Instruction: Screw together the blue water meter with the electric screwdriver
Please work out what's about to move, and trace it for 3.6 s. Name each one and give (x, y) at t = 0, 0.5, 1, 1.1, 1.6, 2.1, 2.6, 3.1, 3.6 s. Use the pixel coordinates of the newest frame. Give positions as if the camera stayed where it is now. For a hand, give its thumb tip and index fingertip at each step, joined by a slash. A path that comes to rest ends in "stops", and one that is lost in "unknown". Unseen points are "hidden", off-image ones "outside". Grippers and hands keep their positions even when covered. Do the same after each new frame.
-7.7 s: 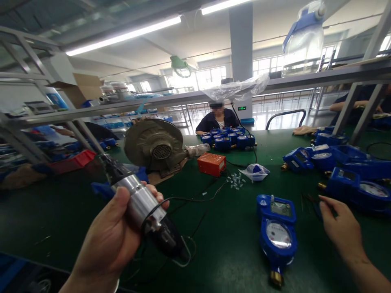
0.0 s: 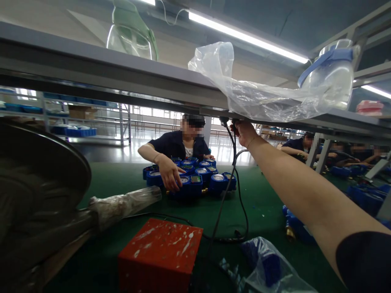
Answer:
right hand: (233, 117)/(231, 119) (280, 147)/(278, 144) unknown

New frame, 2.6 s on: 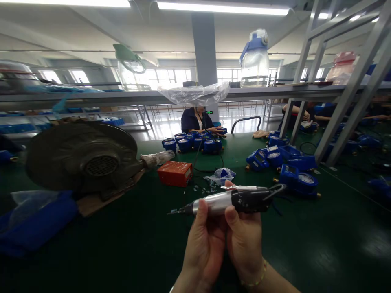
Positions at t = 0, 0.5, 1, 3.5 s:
silver and black electric screwdriver: (226, 202) (222, 193) (223, 195) (344, 165)
left hand: (205, 203)/(213, 197) (201, 208)/(208, 194) (209, 209)/(213, 200) (232, 187)/(230, 192)
right hand: (229, 209)/(238, 189) (212, 198)/(222, 184) (247, 183)/(226, 185) (354, 161)/(363, 142)

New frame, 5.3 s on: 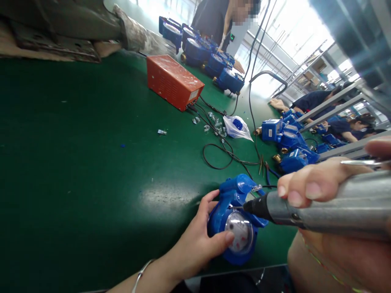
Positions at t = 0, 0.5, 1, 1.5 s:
silver and black electric screwdriver: (342, 208) (303, 205) (296, 205) (293, 203)
right hand: (331, 228)/outside (309, 223)/(307, 167) (310, 206)/(302, 171) (306, 213)/(297, 169)

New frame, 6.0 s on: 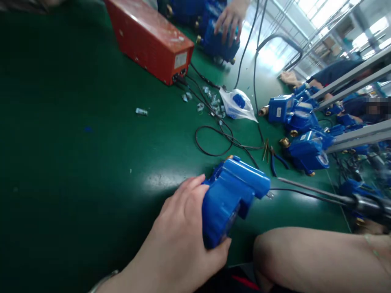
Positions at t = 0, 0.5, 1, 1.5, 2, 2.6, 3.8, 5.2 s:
blue water meter: (231, 197) (226, 211) (221, 209) (218, 210) (214, 209) (216, 213) (217, 214) (223, 207)
left hand: (217, 232)/(209, 190) (210, 233)/(198, 189) (203, 232)/(201, 188) (199, 235)/(202, 188) (196, 229)/(199, 186) (202, 233)/(202, 187) (203, 233)/(204, 189) (205, 229)/(205, 188)

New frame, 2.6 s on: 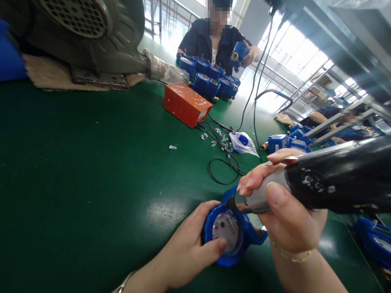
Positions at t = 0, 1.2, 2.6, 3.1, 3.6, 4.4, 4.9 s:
silver and black electric screwdriver: (296, 184) (294, 183) hidden (381, 290) (348, 279) (338, 269) (333, 263)
blue water meter: (233, 228) (234, 228) (238, 223) stops

